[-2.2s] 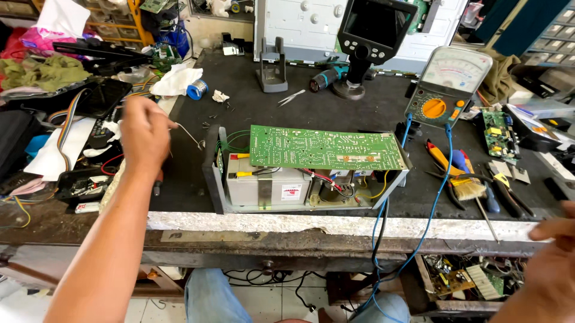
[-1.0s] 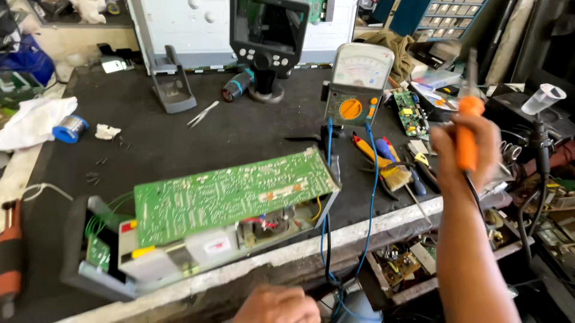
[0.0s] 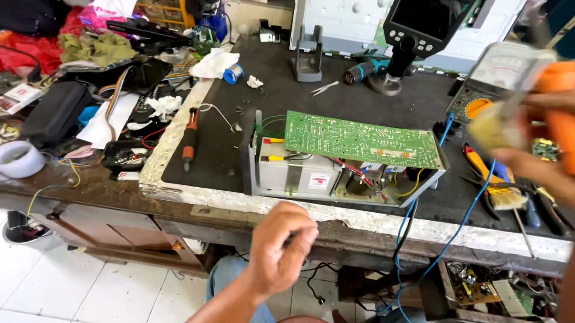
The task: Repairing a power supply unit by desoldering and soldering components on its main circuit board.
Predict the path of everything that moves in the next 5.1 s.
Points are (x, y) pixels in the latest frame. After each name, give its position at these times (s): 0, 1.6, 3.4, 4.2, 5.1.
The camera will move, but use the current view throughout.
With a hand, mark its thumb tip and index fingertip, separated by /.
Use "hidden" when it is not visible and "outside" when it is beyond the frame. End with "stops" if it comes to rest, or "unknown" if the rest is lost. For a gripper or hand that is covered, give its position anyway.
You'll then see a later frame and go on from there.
orange soldering iron: (555, 94) hidden hidden (518, 180) (484, 143)
yellowish flux bottle with stick: (499, 127) (336, 129) hidden (246, 145) (246, 145)
small red and white packet: hidden outside (491, 156) (491, 156) hidden
left hand: (315, 228)/(322, 234) (324, 114)/(330, 109) (234, 113)/(230, 115) (382, 159)/(380, 160) (376, 164)/(374, 166)
right hand: (471, 152)/(493, 91) outside outside (525, 182)/(522, 176) (494, 149)/(491, 138)

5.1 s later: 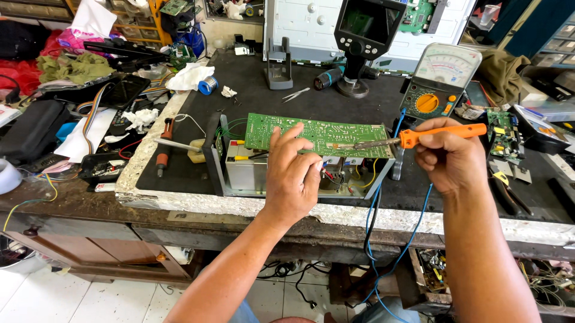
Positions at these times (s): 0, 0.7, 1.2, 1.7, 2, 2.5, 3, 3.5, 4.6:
orange soldering iron: (419, 137) (414, 137) (413, 137) (417, 136) (417, 136) (434, 157) (416, 133) stops
right hand: (428, 143)/(425, 133) (423, 139)/(418, 131) (423, 140)/(419, 131) (426, 140)/(421, 131) (427, 140)/(422, 130) (440, 160)/(441, 151) (426, 136)/(422, 128) stops

